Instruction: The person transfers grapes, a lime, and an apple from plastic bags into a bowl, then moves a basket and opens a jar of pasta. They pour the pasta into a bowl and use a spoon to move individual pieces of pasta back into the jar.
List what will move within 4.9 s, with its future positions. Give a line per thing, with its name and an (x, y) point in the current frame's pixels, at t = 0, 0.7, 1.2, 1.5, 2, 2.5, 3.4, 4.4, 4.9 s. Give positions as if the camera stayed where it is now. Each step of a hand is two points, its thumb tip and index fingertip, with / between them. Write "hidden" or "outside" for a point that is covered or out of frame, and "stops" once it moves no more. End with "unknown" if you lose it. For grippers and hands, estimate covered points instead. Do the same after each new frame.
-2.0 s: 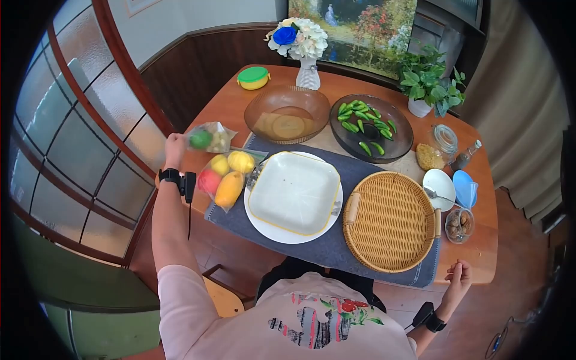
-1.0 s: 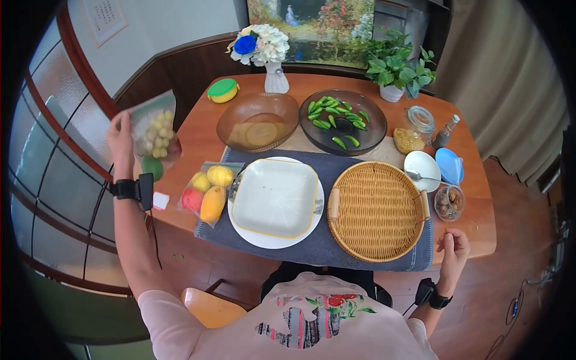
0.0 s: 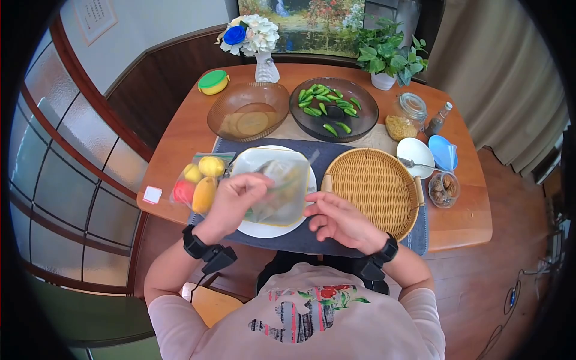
clear zip bag with white label: (277, 191) (284, 201) (284, 202) (286, 203) (288, 205) (286, 203) (278, 198) (287, 141) (251, 128)
bunch of green grapes: (282, 178) (286, 183) (286, 182) (287, 183) (288, 183) (286, 183) (276, 195) (279, 131) (243, 133)
green lime: (221, 196) (244, 201) (242, 200) (242, 201) (244, 202) (244, 201) (246, 205) (271, 190) (237, 165)
dark red apple: (252, 183) (269, 183) (266, 182) (265, 182) (265, 183) (264, 182) hidden hidden (223, 130)
left hand: (263, 188)/(268, 187) (304, 223)/(293, 216) (290, 217)/(287, 218) (295, 222)/(288, 220) (300, 230)/(294, 225) (294, 222)/(290, 222) (252, 174)/(249, 173) (227, 153)/(241, 143) (206, 142)/(225, 129)
right hand: (321, 204)/(309, 201) (309, 225)/(304, 224) (306, 227)/(300, 225) (307, 224)/(301, 225) (304, 224)/(301, 228) (301, 225)/(299, 228) (308, 219)/(309, 231) (350, 124)/(314, 103) (315, 110)/(302, 115)

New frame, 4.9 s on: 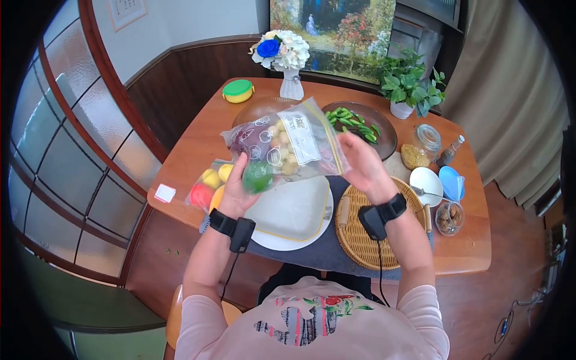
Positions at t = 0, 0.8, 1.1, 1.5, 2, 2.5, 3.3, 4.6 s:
clear zip bag with white label: (284, 144) (264, 93) (265, 103) (274, 103) (277, 97) (211, 89) (199, 154) (199, 154)
clear zip bag with green seal: (211, 184) (211, 184) (211, 184) (211, 184) (211, 184) (211, 184) (219, 187) (334, 199)
bunch of green grapes: (284, 148) (289, 126) (297, 127) stops
green lime: (257, 176) (254, 102) (247, 104) (250, 107) (271, 114) (267, 140) stops
dark red apple: (248, 140) (259, 77) (265, 89) (270, 90) (288, 126) (289, 137) stops
yellow lemon: (211, 178) (211, 178) (211, 178) (211, 178) (211, 178) (211, 178) (211, 178) (293, 182)
spotted yellow pear: (227, 173) (227, 173) (227, 173) (227, 173) (227, 173) (227, 173) (231, 175) (317, 211)
orange-yellow mango: (217, 199) (217, 199) (217, 199) (217, 199) (217, 199) (217, 199) (222, 202) (284, 222)
bright red apple: (201, 195) (201, 195) (201, 195) (201, 195) (201, 195) (201, 195) (201, 196) (269, 196)
left hand: (237, 151)/(256, 140) (254, 77)/(239, 64) (257, 80)/(256, 79) (261, 79)/(259, 76) (259, 66)/(258, 65) (167, 90)/(172, 86) (206, 185)/(194, 168) (266, 218)/(268, 157)
right hand: (345, 135)/(333, 138) (410, 224)/(408, 227) unknown

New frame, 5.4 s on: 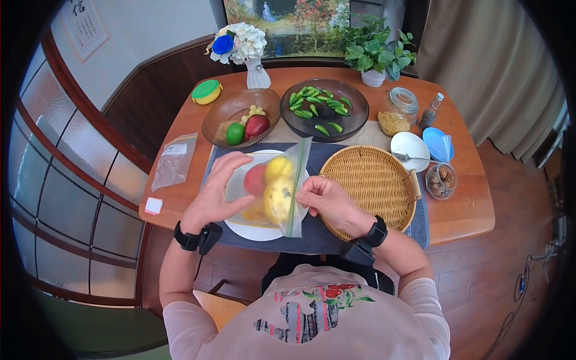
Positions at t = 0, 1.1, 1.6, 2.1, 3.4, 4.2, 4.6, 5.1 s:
clear zip bag with green seal: (277, 189) (277, 200) (274, 202) (254, 188) (204, 109) (219, 95) (227, 101) (215, 101)
yellow lemon: (280, 170) (286, 177) (286, 176) (264, 163) (207, 99) (254, 96) (251, 101) (251, 101)
spotted yellow pear: (280, 200) (273, 218) (271, 219) (249, 185) (238, 106) (234, 111) stops
orange-yellow mango: (256, 211) hidden hidden hidden (205, 138) (208, 112) (214, 118) (211, 118)
bright red apple: (257, 180) (261, 172) (254, 168) (247, 163) (177, 118) (204, 82) (215, 90) (208, 84)
left hand: (250, 197)/(250, 159) (282, 194)/(276, 195) (278, 200)/(272, 198) (217, 165)/(214, 163) (180, 135)/(179, 119) (201, 95)/(187, 89) (203, 105)/(200, 105) (199, 81)/(199, 82)
right hand: (296, 194)/(300, 198) (286, 192)/(286, 206) (284, 196)/(285, 208) (294, 194)/(296, 206) (346, 157)/(342, 163) (404, 201)/(401, 208) (403, 206)/(400, 214) (403, 209)/(400, 216)

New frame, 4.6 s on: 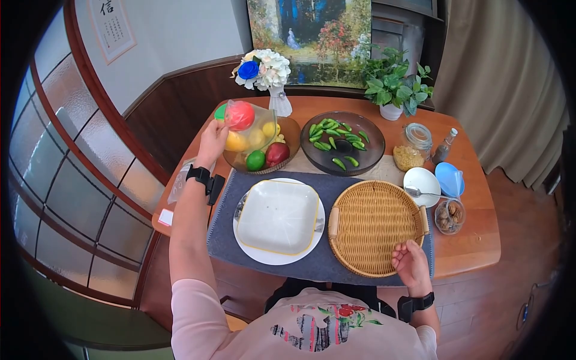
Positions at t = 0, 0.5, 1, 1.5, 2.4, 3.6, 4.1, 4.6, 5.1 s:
clear zip bag with green seal: (250, 128) (240, 128) (250, 132) (246, 133) (166, 159) (196, 188) stops
bright red apple: (239, 115) (233, 109) (245, 111) (247, 127) (261, 156) stops
left hand: (227, 129)/(223, 128) (225, 107)/(225, 107) (225, 98)/(223, 96) (220, 100)/(217, 103) (139, 183)/(137, 177) (182, 213)/(177, 208) (198, 232)/(189, 223) (211, 233)/(203, 226) (202, 229)/(195, 224)
right hand: (410, 241)/(407, 248) (410, 243)/(406, 250) (411, 244)/(407, 251) (409, 246)/(405, 252) (418, 242)/(414, 249) (430, 242)/(424, 249) (429, 238)/(424, 244) (443, 248)/(438, 253) (453, 249)/(442, 256)

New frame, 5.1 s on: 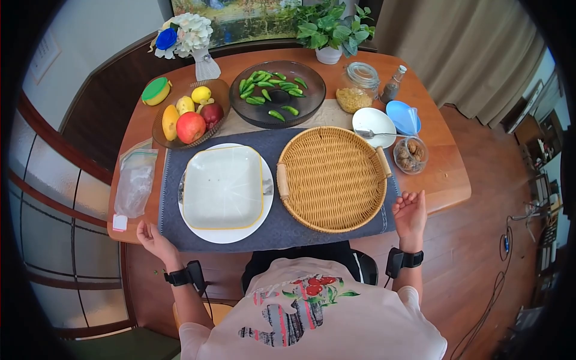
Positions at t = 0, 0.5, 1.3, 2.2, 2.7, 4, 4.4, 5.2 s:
round wicker basket with handles: (332, 179) (332, 179) (333, 179) (344, 157) (331, 136) (423, 89) (407, 87) (432, 105)
left hand: (151, 225)/(143, 221) (151, 226)/(145, 224) (152, 227)/(147, 225) (191, 219)/(195, 206) (277, 171)/(296, 162) (249, 200)/(259, 196) (248, 209)/(254, 205) (251, 207)/(258, 204)
right hand: (423, 190)/(412, 199) (426, 192)/(416, 199) (385, 182)/(394, 167) (409, 167)/(412, 160) (412, 180)/(416, 197) (452, 128)/(457, 124) (424, 122)/(448, 121) (465, 148)/(468, 143)

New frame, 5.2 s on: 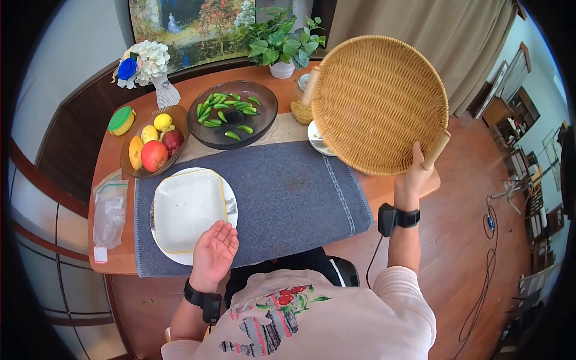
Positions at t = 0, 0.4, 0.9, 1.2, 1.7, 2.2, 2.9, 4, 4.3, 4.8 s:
round wicker basket with handles: (379, 105) (328, 169) (402, 143) (403, 150) (399, 152) (402, 154) (377, 153) (351, 163) (340, 175) (300, 199)
left hand: (215, 227)/(221, 224) (228, 221)/(240, 215) (224, 227)/(231, 222) (271, 258)/(282, 245) (263, 257)/(276, 246) (264, 254)/(279, 243) (231, 276)/(237, 259) (154, 266)/(144, 251) stops
right hand: (419, 142)/(423, 135) (382, 181)/(378, 173) (437, 180)/(431, 170) (437, 187)/(431, 176) (435, 189)/(430, 178) (435, 191)/(431, 180) (417, 185)/(412, 176) (395, 189)/(390, 178) (385, 200)/(380, 189) (345, 218)/(336, 207)

